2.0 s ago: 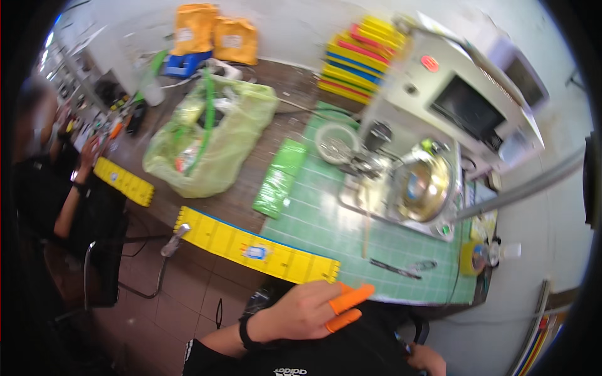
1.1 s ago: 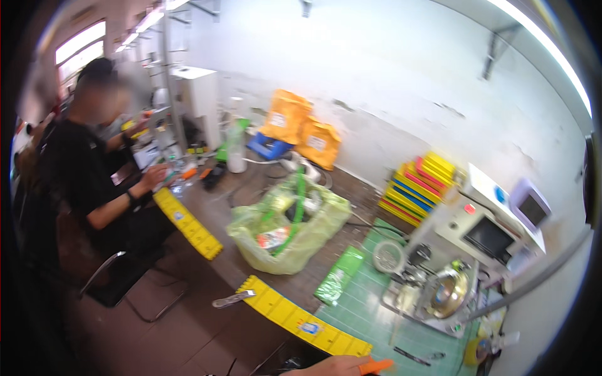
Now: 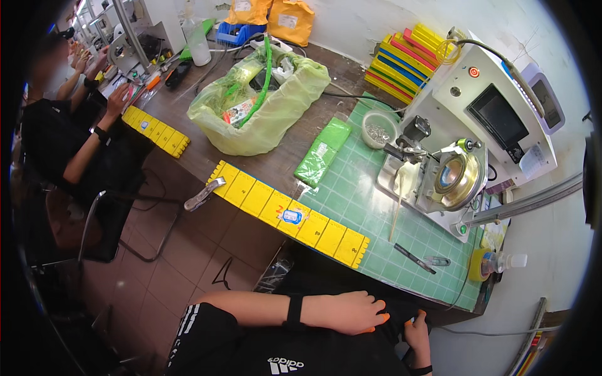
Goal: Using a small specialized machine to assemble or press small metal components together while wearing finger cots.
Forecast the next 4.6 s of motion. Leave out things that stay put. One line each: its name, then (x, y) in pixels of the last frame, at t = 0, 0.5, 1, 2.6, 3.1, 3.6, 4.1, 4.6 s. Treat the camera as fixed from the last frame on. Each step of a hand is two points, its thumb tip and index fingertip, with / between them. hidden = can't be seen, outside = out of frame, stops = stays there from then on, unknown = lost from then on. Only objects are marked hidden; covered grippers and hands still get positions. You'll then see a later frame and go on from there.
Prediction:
left hand: (370, 330)/(386, 315) (350, 322)/(367, 302) (345, 303)/(357, 280) (357, 315)/(193, 99) (449, 298)/(463, 238) (437, 280)/(457, 266) (491, 228)/(479, 230) (474, 254)/(491, 258)
right hand: (406, 324)/(421, 311) (400, 319)/(409, 312) (403, 312)/(407, 302) unknown

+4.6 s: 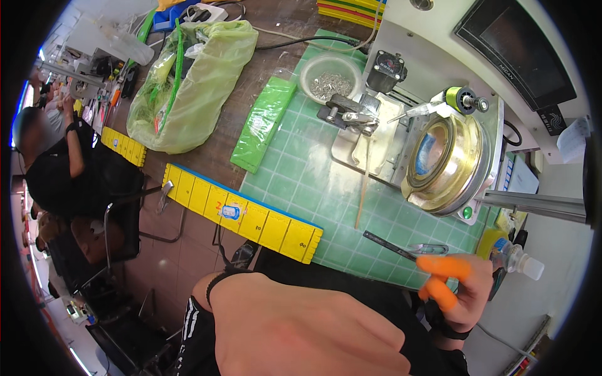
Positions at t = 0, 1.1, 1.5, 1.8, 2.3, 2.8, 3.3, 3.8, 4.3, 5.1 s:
thin wooden stick: (363, 193) (363, 193) (363, 193) (363, 193) (363, 193) (363, 193) (363, 193) (362, 191) (352, 198) (352, 198)
tiny silver metal part: hidden hidden hidden hidden (326, 56) hidden hidden hidden hidden (338, 67)
left hand: outside (322, 83)/(336, 72) (316, 87)/(326, 80) (324, 79)/(330, 73) (328, 66)/(332, 57) (319, 66)/(329, 61) (328, 63)/(334, 51) (328, 68)/(331, 60) (321, 65)/(333, 64) (330, 70)/(331, 61)
right hand: (414, 293)/(422, 266) (400, 257)/(406, 240) (392, 260)/(397, 245) (390, 257)/(394, 243) (389, 253)/(392, 241) (377, 255)/(377, 239) (367, 248)/(368, 218) (359, 247)/(363, 215) (362, 251)/(365, 220) (358, 250)/(358, 219)

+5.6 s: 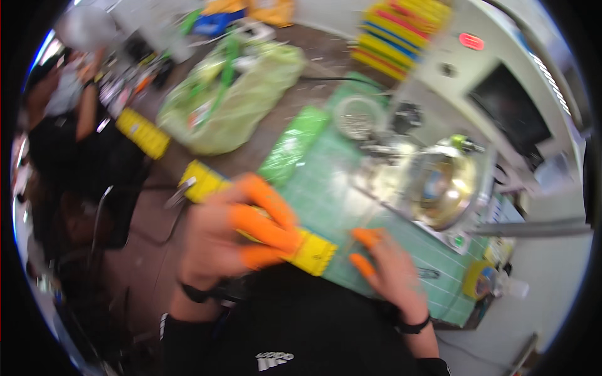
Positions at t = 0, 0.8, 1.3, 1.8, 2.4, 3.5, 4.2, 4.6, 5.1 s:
left hand: (297, 253)/(287, 243) (361, 315)/(363, 306) (344, 291)/(328, 287) (341, 277)/(368, 281) (341, 276)/(344, 269) (383, 153)/(390, 147) (382, 155)/(392, 146) (385, 155)/(394, 147) (372, 159)/(392, 144)
right hand: (357, 260)/(362, 233) (377, 299)/(382, 294) (372, 305)/(384, 301) (393, 321)/(397, 315) (385, 295)/(389, 275) (403, 174)/(401, 159) (391, 167)/(400, 163) (401, 169)/(402, 160) (398, 167)/(403, 164)

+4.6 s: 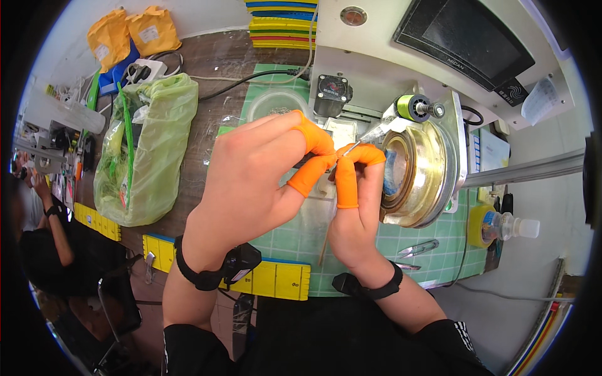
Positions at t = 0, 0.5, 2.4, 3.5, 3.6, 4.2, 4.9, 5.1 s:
left hand: (314, 161)/(319, 148) (300, 173)/(311, 150) (317, 302)/(329, 270) (366, 324)/(387, 278) (368, 325)/(390, 280) (381, 336)/(403, 332) (381, 343)/(398, 346) (384, 341)/(398, 341)
right hand: (342, 167)/(340, 154) (338, 164)/(343, 158) (342, 319)/(344, 289) (381, 348)/(366, 337) (373, 348)/(358, 337) (378, 323)/(369, 306) (376, 317)/(365, 303) (375, 315)/(365, 301)

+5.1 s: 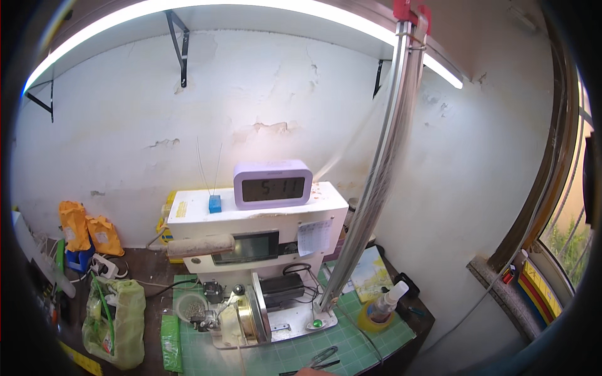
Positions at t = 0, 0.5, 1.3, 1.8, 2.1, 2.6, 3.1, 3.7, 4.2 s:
left hand: outside outside outside outside outside outside outside outside/(187, 370) (227, 320)/(225, 317)
right hand: outside outside outside (313, 326)/(287, 301) (358, 232)/(328, 220) (345, 264)/(335, 260) outside (306, 332)/(305, 324) (276, 312)/(277, 286)

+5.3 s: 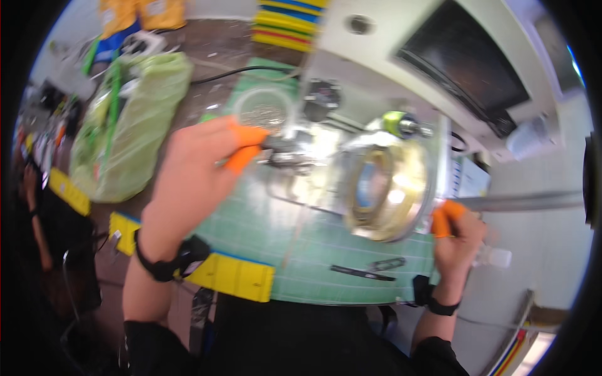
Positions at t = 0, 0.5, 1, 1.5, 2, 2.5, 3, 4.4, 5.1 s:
left hand: (244, 155)/(255, 136) (203, 148)/(211, 125) (212, 153)/(223, 133) (252, 161)/(263, 135) (264, 117)/(296, 105) (404, 110)/(376, 128) (304, 140)/(312, 132) (265, 284)/(274, 271) (290, 253)/(294, 236)
right hand: (428, 210)/(432, 201) (469, 221)/(475, 212) (441, 217)/(446, 212) (370, 336)/(383, 296) (302, 203)/(319, 163) (323, 166)/(322, 154) (321, 156)/(321, 135) (315, 229)/(309, 222) (287, 273)/(287, 258)

